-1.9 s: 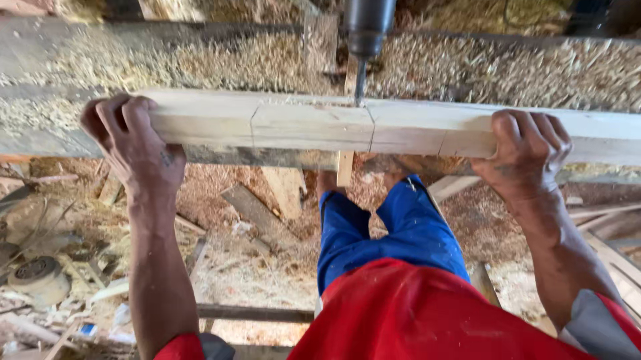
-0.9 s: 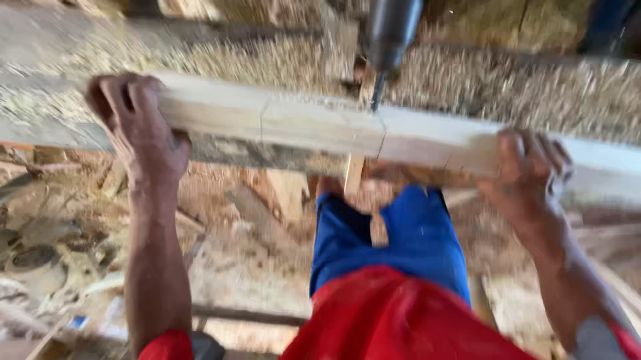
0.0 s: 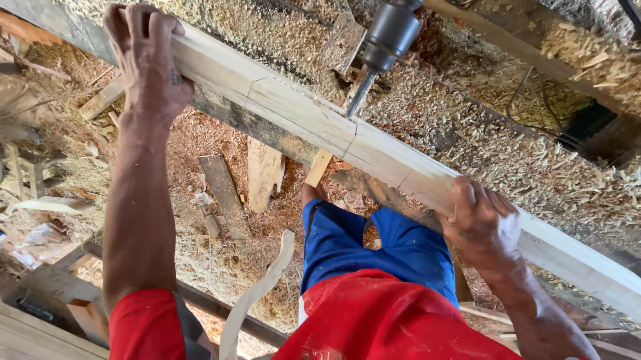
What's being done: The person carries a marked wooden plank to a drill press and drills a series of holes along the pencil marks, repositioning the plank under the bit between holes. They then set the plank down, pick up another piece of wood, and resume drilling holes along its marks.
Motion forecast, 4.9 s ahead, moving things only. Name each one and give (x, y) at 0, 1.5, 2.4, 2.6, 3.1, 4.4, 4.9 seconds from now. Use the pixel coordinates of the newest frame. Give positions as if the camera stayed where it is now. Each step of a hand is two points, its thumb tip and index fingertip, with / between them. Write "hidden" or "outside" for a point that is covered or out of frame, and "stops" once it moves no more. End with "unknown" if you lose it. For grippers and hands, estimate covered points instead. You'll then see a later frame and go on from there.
long pale plank with a slot: (396, 165) (462, 201) (451, 193) (435, 186) (424, 177) (414, 173) (409, 166)
left hand: (179, 76)/(170, 28) (251, 109)/(254, 67) (232, 112)/(231, 68) (212, 108)/(207, 63) (197, 94)/(192, 52) (190, 89)/(185, 40) (182, 82)/(173, 35)
right hand: (445, 212)/(458, 188) (514, 245)/(537, 218) (502, 239)/(518, 214) (488, 231)/(507, 206) (479, 222)/(496, 197) (469, 219)/(487, 196) (465, 211)/(483, 186)

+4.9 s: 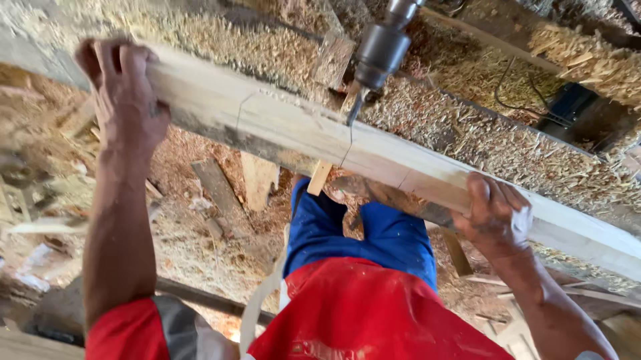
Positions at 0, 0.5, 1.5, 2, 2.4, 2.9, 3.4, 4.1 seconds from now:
long pale plank with a slot: (399, 165) (394, 165) (433, 179) (457, 190) (440, 183) (396, 167) (458, 189) (393, 160)
left hand: (159, 103)/(143, 58) (157, 104)/(140, 59) (208, 117)/(199, 71) (231, 131)/(230, 90) (210, 124)/(209, 81) (151, 111)/(140, 73) (225, 134)/(225, 89) (150, 107)/(132, 60)
right hand: (456, 200)/(471, 177) (460, 210)/(472, 182) (497, 220)/(508, 197) (513, 228)/(537, 208) (499, 225)/(517, 201) (462, 213)/(476, 184) (513, 229)/(534, 208) (452, 205)/(470, 177)

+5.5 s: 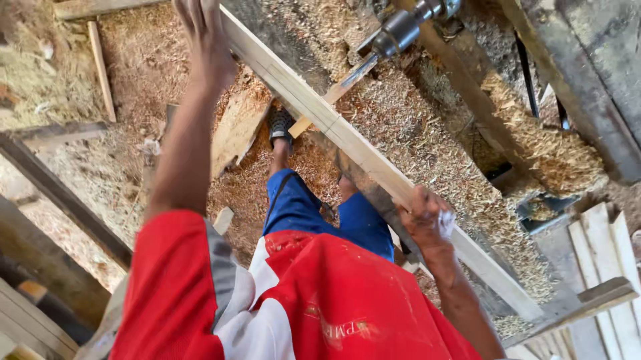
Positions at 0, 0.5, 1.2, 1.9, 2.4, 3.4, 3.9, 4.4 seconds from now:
long pale plank with a slot: (361, 150) (351, 154) (337, 161) (303, 189) (227, 172) (129, 153) (123, 170) (123, 170)
left hand: (209, 43)/outside (370, 144)/(369, 137) (343, 157)/(350, 153) (309, 186)/(321, 176) (237, 163)/(254, 154) (199, 203)/(206, 194) (241, 242)/(242, 238) (65, 293)/(34, 301)
right hand: (398, 202)/(415, 192) (401, 210)/(409, 179) (439, 238)/(455, 223) (484, 303)/(492, 278) (418, 258)/(439, 244) (250, 193)/(262, 183) (317, 178)/(333, 179) (292, 155)/(312, 159)

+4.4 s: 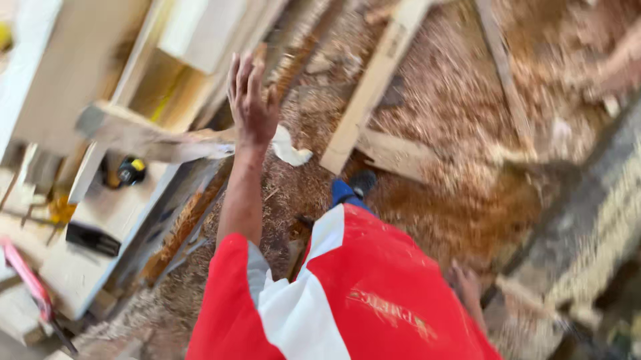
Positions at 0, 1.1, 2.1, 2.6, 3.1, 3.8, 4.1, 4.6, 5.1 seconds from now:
shorter wide plank with an angled end: (205, 22) outside (365, 89) (423, 89) (412, 91) (520, 109) (601, 112) (635, 189) (640, 242)
left hand: (271, 87)/(262, 64) (223, 34)/(190, 18) (345, 190)/(352, 178) (410, 64)/(454, 51) (423, 79)/(472, 74) (553, 88)/(604, 108) (528, 143)/(561, 146) (550, 249)/(613, 173) (520, 309)/(630, 236)
right hand: (451, 250)/(447, 262) (437, 253)/(436, 262) (365, 147)/(367, 133) (455, 178)/(472, 162) (438, 245)/(513, 222) (491, 210)/(492, 186) (528, 221)/(519, 207) (598, 238)/(569, 194) (580, 270)/(571, 213)

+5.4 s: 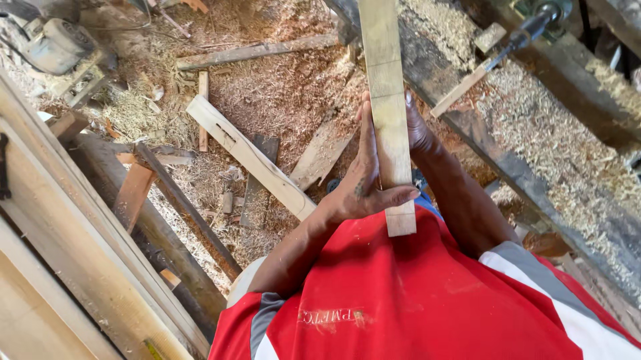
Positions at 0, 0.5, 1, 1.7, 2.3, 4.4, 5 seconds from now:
shorter wide plank with an angled end: (382, 55) (405, 88) (418, 92) (425, 92) (423, 111) (409, 128) (408, 122)
left hand: (416, 193)/(362, 104) (436, 213)/(395, 130) (473, 192)/(420, 136) (468, 170)/(442, 125) (440, 134)/(429, 105) (450, 114)/(458, 101) (420, 77)/(393, 79)
right hand: (412, 94)/(365, 95) (428, 119)/(396, 121) (432, 121)/(406, 131) (470, 151)/(446, 161) (447, 164)/(430, 178) (434, 166)/(418, 182) (438, 161)/(425, 187)

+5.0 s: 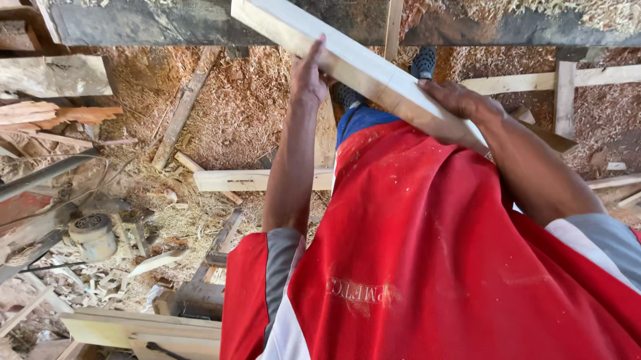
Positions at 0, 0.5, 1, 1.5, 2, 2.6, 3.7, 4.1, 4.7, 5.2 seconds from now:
shorter wide plank with an angled end: (356, 68) (359, 81) (348, 58) (356, 41) (364, 30) (352, 37) (425, 54) (458, 35) stops
left hand: (326, 30)/(303, 38) (314, 74)/(307, 68) (291, 54)/(291, 50) (303, 15)/(300, 20) (275, 52)/outside (274, 46)/(273, 2) (299, 72)/(305, 51) (328, 48)/(330, 30) (322, 41)/(331, 33) (312, 43)/(316, 32)
right hand: (417, 77)/(424, 102) (453, 71)/(453, 80) (482, 48)/(476, 52) (485, 32)/(469, 31) (491, 11)/(472, 24) (507, 21)/(476, 42) (501, 60)/(504, 36) (501, 48)/(517, 26) (506, 38)/(527, 30) (504, 42)/(528, 22)

